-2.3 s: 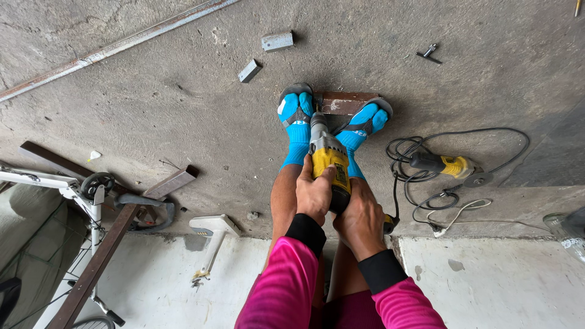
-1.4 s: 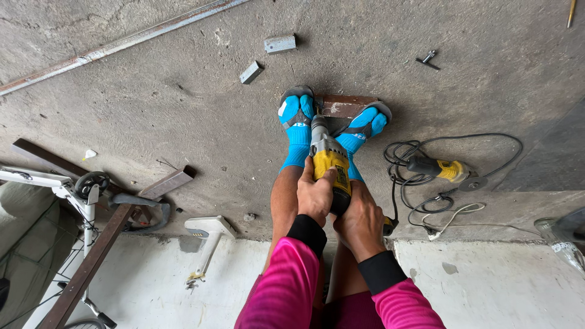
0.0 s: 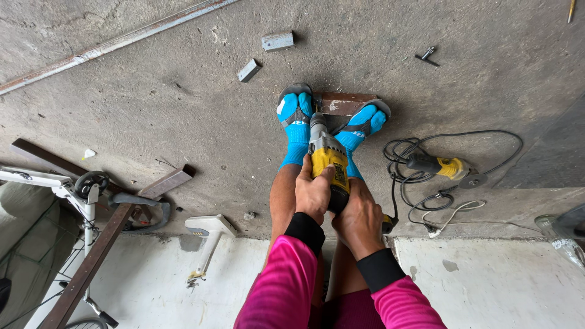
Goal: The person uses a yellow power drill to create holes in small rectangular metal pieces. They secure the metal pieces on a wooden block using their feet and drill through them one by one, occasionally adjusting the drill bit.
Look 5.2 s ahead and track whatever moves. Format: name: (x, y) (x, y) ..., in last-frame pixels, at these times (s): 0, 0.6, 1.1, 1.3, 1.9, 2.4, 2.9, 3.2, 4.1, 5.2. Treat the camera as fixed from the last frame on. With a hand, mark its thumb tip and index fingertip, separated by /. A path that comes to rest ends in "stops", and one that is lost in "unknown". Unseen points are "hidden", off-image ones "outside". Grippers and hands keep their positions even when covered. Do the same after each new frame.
left hand: (332, 166)/(307, 155) (333, 166)/(307, 154) (331, 166)/(307, 155) (332, 166)/(306, 154) (330, 166)/(306, 156) (329, 165)/(307, 154) (330, 165)/(306, 153) (330, 165)/(307, 153) (328, 162)/(306, 151) (325, 156)/(321, 150)

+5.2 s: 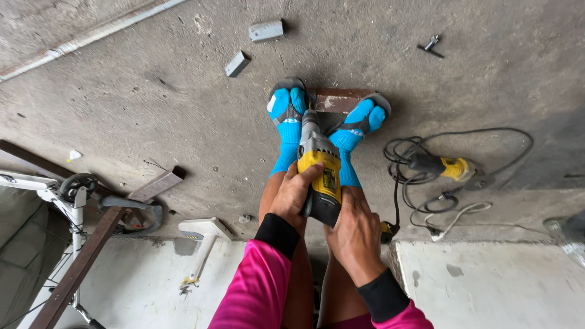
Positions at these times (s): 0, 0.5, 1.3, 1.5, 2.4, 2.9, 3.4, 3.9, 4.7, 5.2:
yellow power drill: (319, 168) (318, 168) (318, 172) (315, 172) (330, 206) (352, 194) (380, 160) (386, 205) (379, 228) (367, 241)
black chuck key: (431, 48) (431, 48) (431, 48) (431, 48) (431, 48) (431, 48) (424, 108) (418, 173) (405, 175) (409, 184)
left hand: (320, 164)/(316, 155) (311, 166)/(317, 159) (310, 169)/(316, 162) (310, 166)/(313, 160) (304, 168)/(325, 169) (342, 148)/(360, 155) (351, 122)/(383, 139) (339, 139)/(367, 153) (404, 204)/(381, 184) (377, 213)/(371, 189)
right hand: (329, 218)/(346, 186) (331, 225)/(347, 182) (333, 208)/(340, 177) (331, 232)/(343, 178) (347, 273)/(361, 235) (432, 123)/(440, 115) (415, 58)/(419, 54) (406, 163)/(401, 160) (402, 169)/(393, 166) (395, 192)/(393, 177)

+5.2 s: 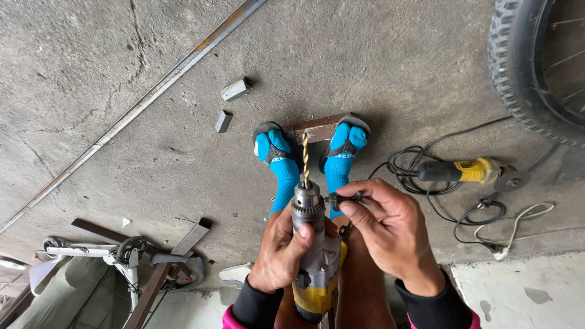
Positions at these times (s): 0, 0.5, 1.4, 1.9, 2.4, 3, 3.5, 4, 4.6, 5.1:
yellow power drill: (316, 260) (336, 269) (340, 269) (352, 278) (348, 277) (351, 270) (340, 260) (333, 269) (340, 271) (348, 269)
black chuck key: (342, 199) (368, 225) (398, 226) (390, 239) (383, 253) (380, 241) (367, 232) (378, 221) (371, 233) (380, 241)
left hand: (308, 231)/(327, 209) (355, 265)/(352, 229) (356, 257)/(340, 220) (339, 249)/(351, 241) (340, 258)/(356, 241) (355, 254)/(351, 235) (363, 257)/(338, 229) (332, 249)/(344, 236) (324, 234)/(350, 222) (371, 278)/(354, 225)
right hand: (347, 209)/(344, 194) (392, 225)/(377, 218) (406, 231)/(403, 222) (394, 233)/(387, 226) (387, 258)/(392, 246) (393, 241)/(385, 237) (380, 223)/(372, 222) (385, 223)/(380, 215) (373, 234)/(376, 223) (399, 245)/(382, 233)

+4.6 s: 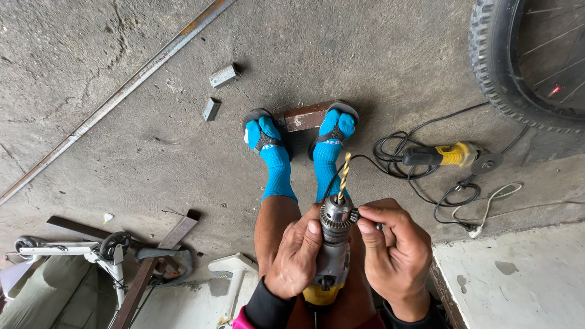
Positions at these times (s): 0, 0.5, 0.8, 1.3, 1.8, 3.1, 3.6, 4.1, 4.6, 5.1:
yellow power drill: (331, 256) (338, 253) (338, 253) (294, 210) (318, 210) (284, 183) stops
black chuck key: (361, 218) (372, 227) (375, 230) (383, 102) (324, 40) stops
left hand: (315, 219)/(341, 208) (361, 261)/(344, 211) (362, 258)/(341, 220) (284, 156)/(291, 150) (272, 151)/(304, 164) (278, 181)/(284, 172) (286, 187)/(284, 176) (280, 186)/(285, 180) stops
right hand: (363, 218)/(365, 208) (388, 228)/(372, 218) (391, 228)/(372, 219) (382, 105)/(384, 98) (349, 277)/(346, 209) (306, 235)/(309, 192) (305, 237)/(311, 196) (305, 241)/(305, 191) (304, 239)/(305, 184) (303, 240)/(305, 184)

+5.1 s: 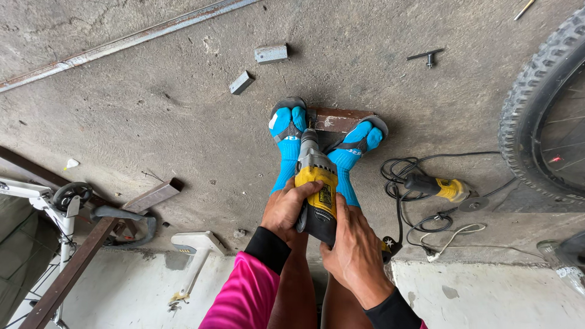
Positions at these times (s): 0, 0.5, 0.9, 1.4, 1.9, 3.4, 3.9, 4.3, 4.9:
yellow power drill: (317, 183) (317, 183) (317, 184) (318, 183) (317, 182) (325, 194) (433, 183) (465, 194) (406, 173)
small rectangular metal piece: (312, 107) (312, 107) (312, 107) (312, 107) (312, 107) (312, 107) (312, 107) (296, 103) (240, 78)
left hand: (316, 182)/(313, 175) (317, 182)/(312, 174) (317, 183)/(313, 174) (318, 182)/(317, 174) (318, 182)/(314, 171) (329, 198)/(319, 183) (352, 164)/(342, 153) (286, 107)/(289, 91) (241, 93)/(229, 76)
right hand: (326, 243)/(342, 189) (327, 241)/(343, 192) (330, 242)/(341, 192) (327, 239)/(344, 190) (332, 237)/(344, 190) (341, 262)/(355, 203) (429, 252)/(436, 225) (398, 199)/(410, 166) (320, 124)/(336, 92)

